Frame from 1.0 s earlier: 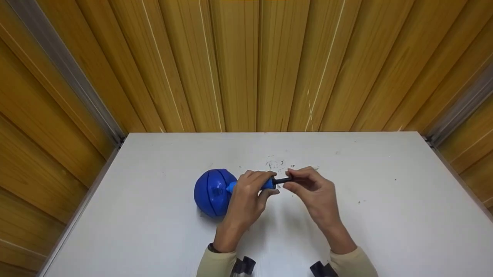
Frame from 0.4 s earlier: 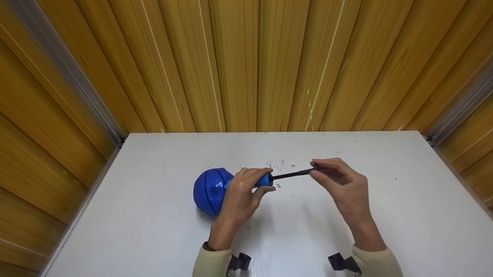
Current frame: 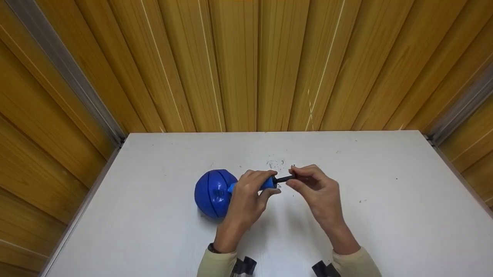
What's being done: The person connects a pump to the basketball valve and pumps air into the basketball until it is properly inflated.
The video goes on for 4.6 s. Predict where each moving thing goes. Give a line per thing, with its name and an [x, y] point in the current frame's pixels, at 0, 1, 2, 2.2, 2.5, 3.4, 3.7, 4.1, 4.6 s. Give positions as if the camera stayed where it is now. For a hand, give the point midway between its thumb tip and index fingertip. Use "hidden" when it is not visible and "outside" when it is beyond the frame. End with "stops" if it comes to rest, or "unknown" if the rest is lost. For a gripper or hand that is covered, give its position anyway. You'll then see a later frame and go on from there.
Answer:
small blue basketball: [217, 193] [221, 190] [227, 190] [227, 190] [227, 190] stops
blue hand air pump: [256, 185] [263, 182] [267, 181] [268, 181] [268, 181] [271, 183] [270, 198] [271, 195] [276, 193]
left hand: [281, 182] [259, 184] [248, 186] [248, 186] [248, 186] [250, 187] [251, 187] stops
right hand: [297, 178] [295, 179] [300, 176] [300, 176] [300, 177] [296, 179] [281, 195] [281, 201] [287, 198]

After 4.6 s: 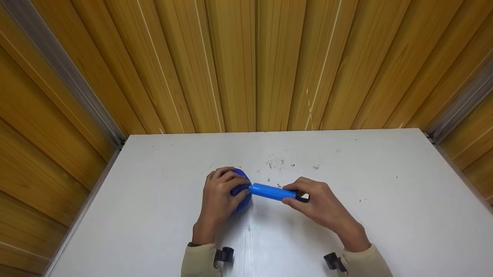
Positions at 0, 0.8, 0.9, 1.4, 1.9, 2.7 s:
blue hand air pump: [276, 193] [280, 193] [281, 193] [283, 193] [295, 189] [337, 178]
right hand: [286, 198] [291, 198] [291, 198] [294, 198] [306, 193] [348, 184]

